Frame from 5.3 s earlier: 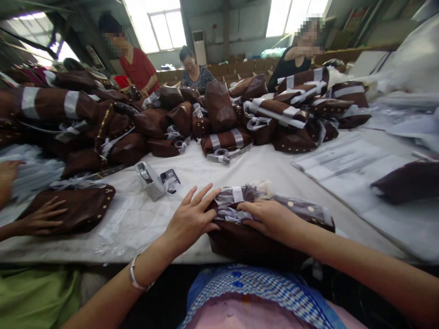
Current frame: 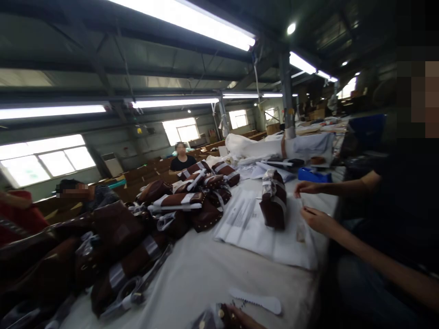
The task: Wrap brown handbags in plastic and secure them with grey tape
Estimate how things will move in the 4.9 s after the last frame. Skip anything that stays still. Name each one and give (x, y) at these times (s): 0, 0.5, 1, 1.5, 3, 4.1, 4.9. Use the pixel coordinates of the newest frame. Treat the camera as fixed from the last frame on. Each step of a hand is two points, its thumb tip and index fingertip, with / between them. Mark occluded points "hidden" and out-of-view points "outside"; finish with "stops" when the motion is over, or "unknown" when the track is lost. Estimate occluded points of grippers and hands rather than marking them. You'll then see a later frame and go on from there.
brown leather handbag: (213, 320) (215, 328) outside outside outside outside outside
right hand: (252, 294)/(240, 276) outside/(227, 296) outside/(223, 305) outside/(224, 311) outside outside outside

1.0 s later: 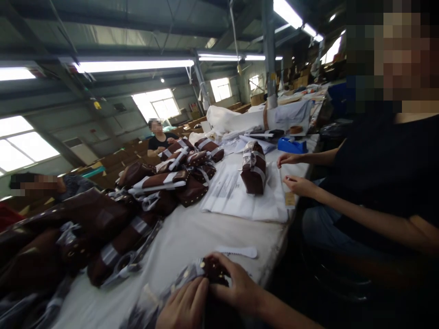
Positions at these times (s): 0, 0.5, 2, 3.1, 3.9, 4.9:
brown leather handbag: (182, 292) outside outside outside outside outside
left hand: (194, 299)/(208, 285) (184, 314)/(190, 310) outside outside outside outside
right hand: (210, 292)/(206, 262) (217, 292)/(207, 266) outside outside outside unknown

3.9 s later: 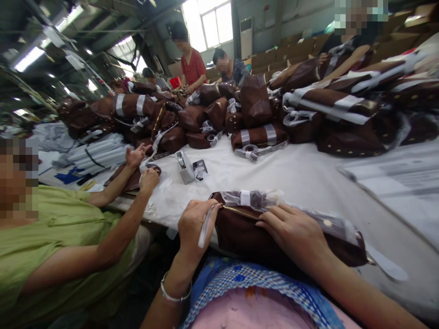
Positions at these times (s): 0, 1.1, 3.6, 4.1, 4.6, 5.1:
brown leather handbag: (281, 232) (266, 202) (260, 211) (259, 210) (264, 217) (265, 215)
left hand: (217, 206)/(217, 205) (234, 193)/(231, 182) unknown

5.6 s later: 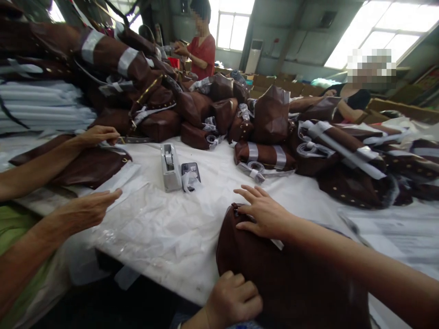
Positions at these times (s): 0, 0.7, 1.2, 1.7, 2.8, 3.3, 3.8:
brown leather handbag: (292, 272) (288, 270) (289, 281) (295, 286) (301, 294) (299, 291) (285, 260)
left hand: (257, 292)/(253, 302) (260, 295)/(255, 303) (259, 296)/(255, 306) (260, 308)/(256, 310) (255, 301)/(257, 312) (259, 308)/(258, 313) (248, 289)/(258, 301)
right hand: (238, 227)/(239, 216) (233, 221)/(234, 222) (239, 222)/(236, 218) (242, 224)/(239, 220) (246, 215)/(243, 213) (252, 215)/(239, 216) unknown

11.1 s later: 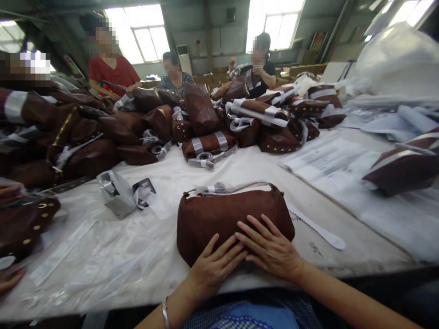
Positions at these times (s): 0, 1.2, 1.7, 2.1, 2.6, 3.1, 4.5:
brown leather handbag: (235, 224) (239, 216) (236, 213) stops
white wrapping paper strip: (143, 196) (143, 196) (140, 194) (168, 140) (197, 149) (181, 209) (203, 179)
right hand: (247, 251)/(237, 233) (171, 196)/(167, 194) (141, 187)/(149, 187) (160, 129)/(167, 133) (202, 138)/(203, 143) (188, 198)/(188, 202) (210, 179)/(209, 185)

